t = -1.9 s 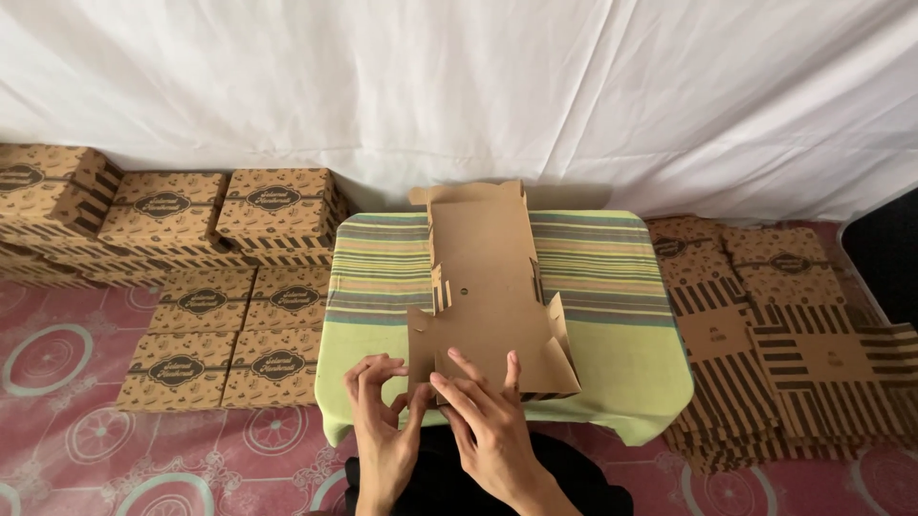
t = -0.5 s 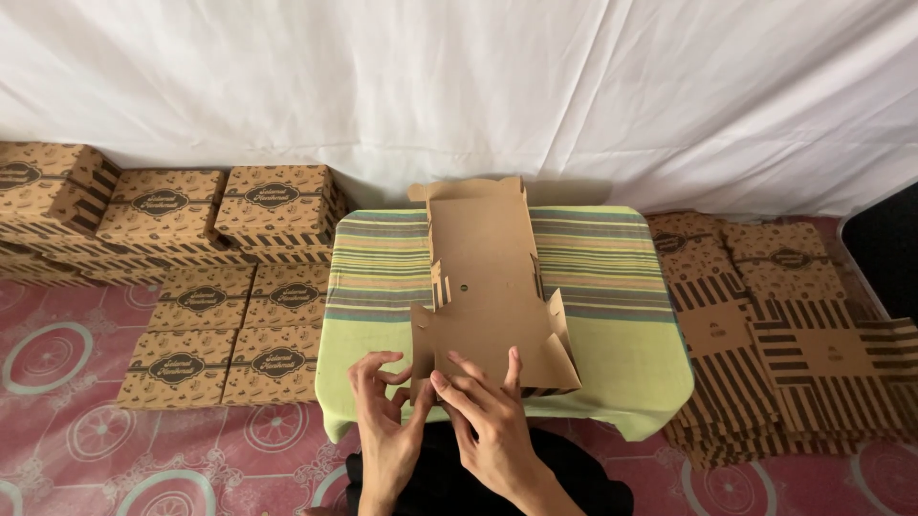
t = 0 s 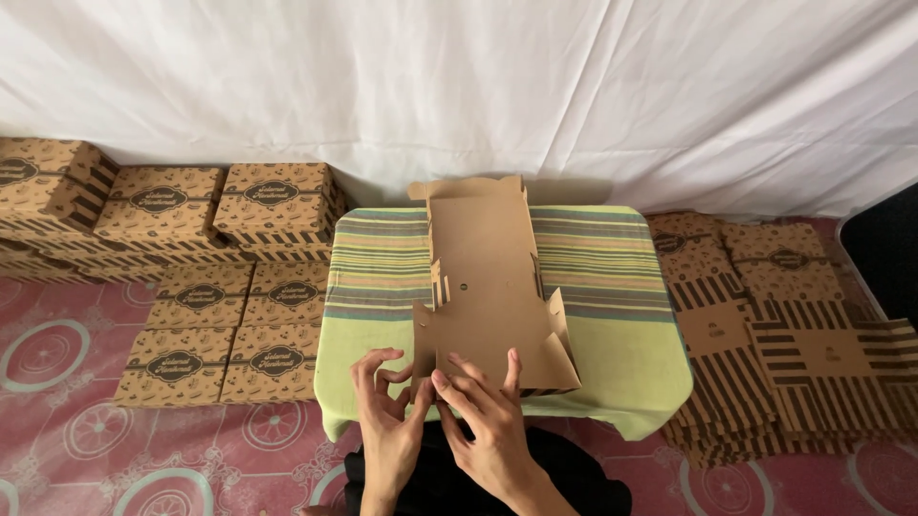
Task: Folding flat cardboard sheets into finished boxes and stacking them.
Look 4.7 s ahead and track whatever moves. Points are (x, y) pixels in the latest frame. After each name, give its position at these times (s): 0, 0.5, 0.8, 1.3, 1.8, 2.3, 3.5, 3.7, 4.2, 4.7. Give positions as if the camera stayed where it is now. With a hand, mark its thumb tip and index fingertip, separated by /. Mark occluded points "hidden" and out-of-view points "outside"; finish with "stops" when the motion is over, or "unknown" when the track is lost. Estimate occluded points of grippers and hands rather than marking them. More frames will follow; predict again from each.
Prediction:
left hand: (436, 389)/(403, 352) (441, 387)/(402, 354) (440, 389)/(406, 358) (439, 386)/(414, 374) (439, 399)/(447, 381) (440, 393)/(458, 384) (577, 391)/(561, 355) (577, 391)/(562, 348) (576, 393)/(574, 365) (574, 395)/(573, 380)
right hand: (442, 404)/(431, 372) (446, 401)/(434, 373) (450, 408)/(436, 373) (456, 381)/(451, 389) (454, 386)/(442, 391) (464, 382)/(464, 385) (592, 363)/(579, 345) (595, 371)/(579, 358) (578, 383)/(583, 366) (578, 384)/(580, 364)

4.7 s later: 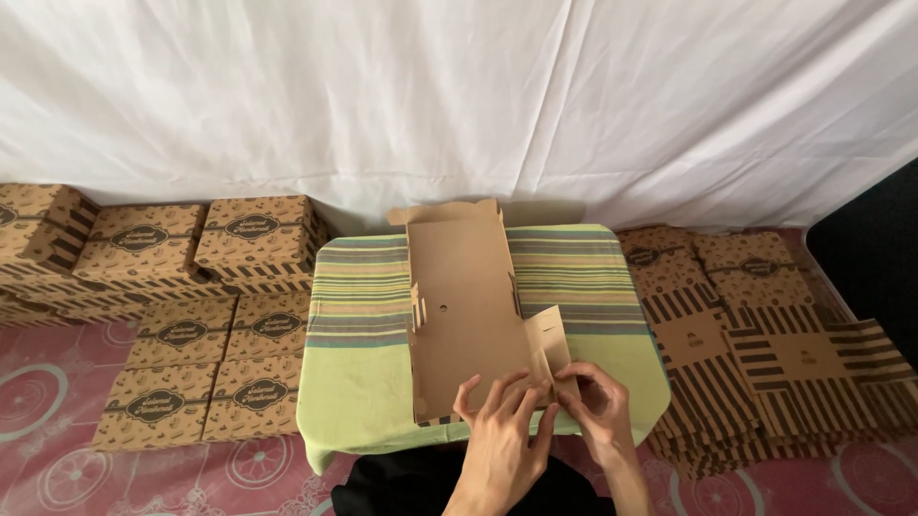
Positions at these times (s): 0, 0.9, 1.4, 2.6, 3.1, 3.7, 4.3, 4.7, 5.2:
left hand: (552, 411)/(550, 396) (552, 409)/(553, 394) (546, 402)/(552, 397) (520, 384)/(537, 381) (531, 386)/(523, 393) (525, 369)/(525, 364) (416, 365)/(424, 365) (404, 357)/(416, 316) (405, 344)/(404, 297)
right hand: (558, 401)/(559, 380) (557, 400)/(558, 382) (562, 402)/(562, 382) (550, 398)/(542, 365) (546, 396)/(533, 362) (557, 399)/(553, 321) (520, 361)/(527, 309) (518, 343)/(519, 284) (526, 334)/(536, 288)

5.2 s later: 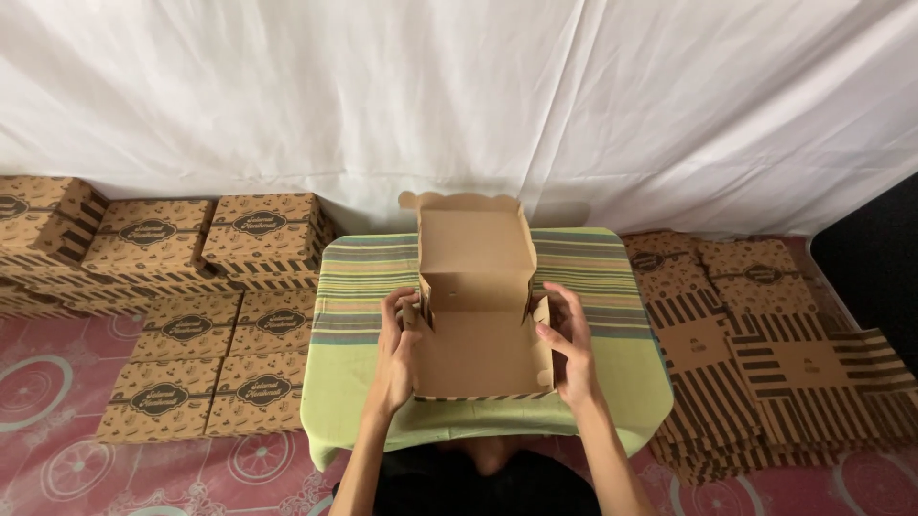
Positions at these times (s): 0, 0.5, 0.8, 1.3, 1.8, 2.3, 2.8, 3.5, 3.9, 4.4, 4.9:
left hand: (416, 336)/(415, 289) (437, 308)/(428, 280) (436, 301)/(429, 290) (429, 304)/(427, 292) (435, 305)/(424, 291) (422, 308)/(412, 287) (430, 308)/(413, 285) (433, 310)/(420, 280) (438, 319)/(420, 277) (435, 320)/(422, 276) (424, 320)/(418, 277)
right hand: (535, 328)/(545, 284) (533, 326)/(543, 284) (534, 324)/(545, 285) (451, 322)/(414, 282) (450, 315)/(422, 290) (447, 319)/(423, 294) (446, 323)/(424, 296) (441, 329)/(417, 296) (455, 320)/(435, 299) (440, 305)/(433, 312) (429, 301)/(453, 325)

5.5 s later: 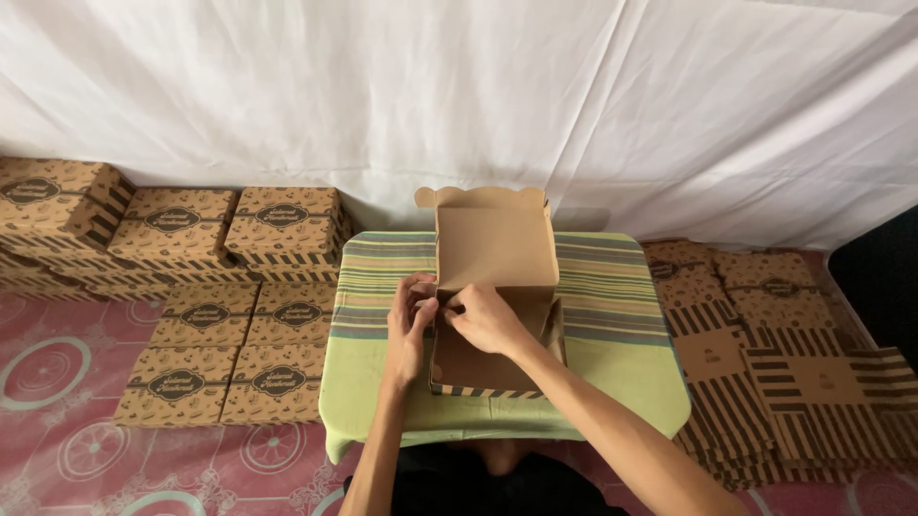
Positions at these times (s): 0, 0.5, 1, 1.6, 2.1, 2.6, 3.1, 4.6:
left hand: (432, 302)/(433, 280) (433, 301)/(433, 280) (434, 300)/(436, 282) (450, 279)/(447, 265) (553, 297)/(548, 294) (555, 315)/(552, 312) (551, 318)/(550, 315) (555, 316)/(557, 307)
right hand: (444, 313)/(453, 325) (458, 333)/(460, 325) (556, 313)/(558, 299) (563, 316)/(562, 300) (566, 315)/(562, 306) stops

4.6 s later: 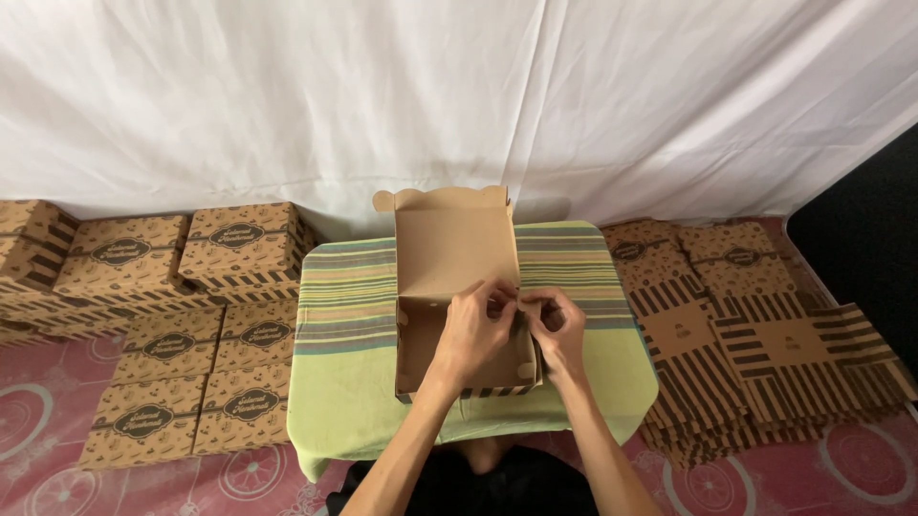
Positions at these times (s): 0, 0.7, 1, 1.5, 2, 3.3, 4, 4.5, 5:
left hand: (513, 308)/(514, 299) (519, 309)/(519, 300) (511, 308)/(514, 298) (510, 308)/(516, 300) (508, 307)/(512, 300) (506, 308)/(502, 311) (505, 309)/(504, 314) (500, 320)/(491, 325) (408, 311)/(387, 301)
right hand: (530, 311)/(524, 300) (523, 316)/(522, 301) (524, 315)/(522, 300) (523, 311)/(522, 302) (521, 310)/(522, 302) (519, 307)/(516, 302) (517, 306)/(514, 301) (518, 305)/(514, 307) (515, 304)/(512, 319)

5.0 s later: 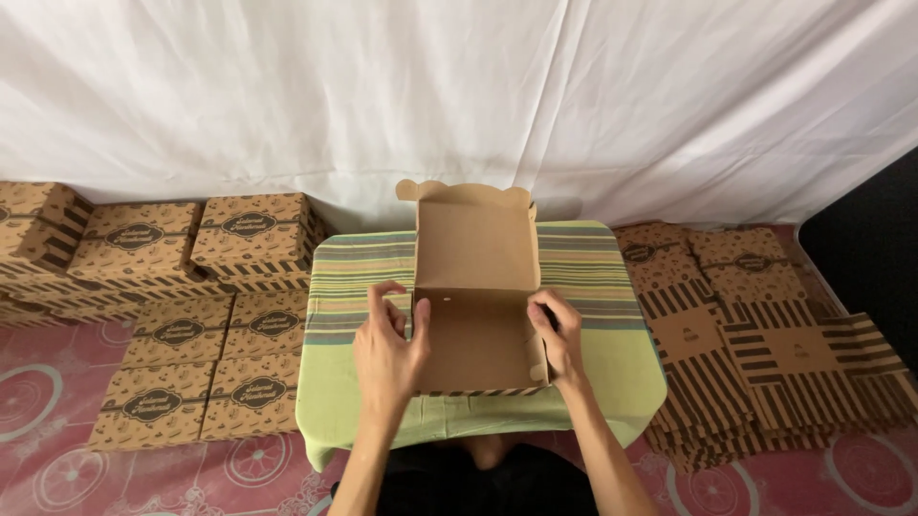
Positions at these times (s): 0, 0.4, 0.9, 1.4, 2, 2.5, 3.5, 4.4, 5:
brown printed cardboard box: (478, 291) (498, 263) (491, 252) (467, 260) (474, 285) stops
left hand: (424, 305)/(402, 294) (378, 335)/(402, 315) (464, 327)/(396, 300) (409, 293)/(356, 265) (406, 271)/(410, 216) (408, 262)/(399, 211) (491, 363)/(490, 311) (521, 364)/(510, 316) (513, 364)/(509, 318)
right hand: (529, 302)/(526, 316) (544, 304)/(535, 300) (517, 342)/(493, 310) (590, 315)/(579, 304) (587, 309)/(572, 308) (524, 324)/(515, 278) (464, 342)/(472, 292) (530, 370)/(525, 321) (514, 338)/(512, 288)

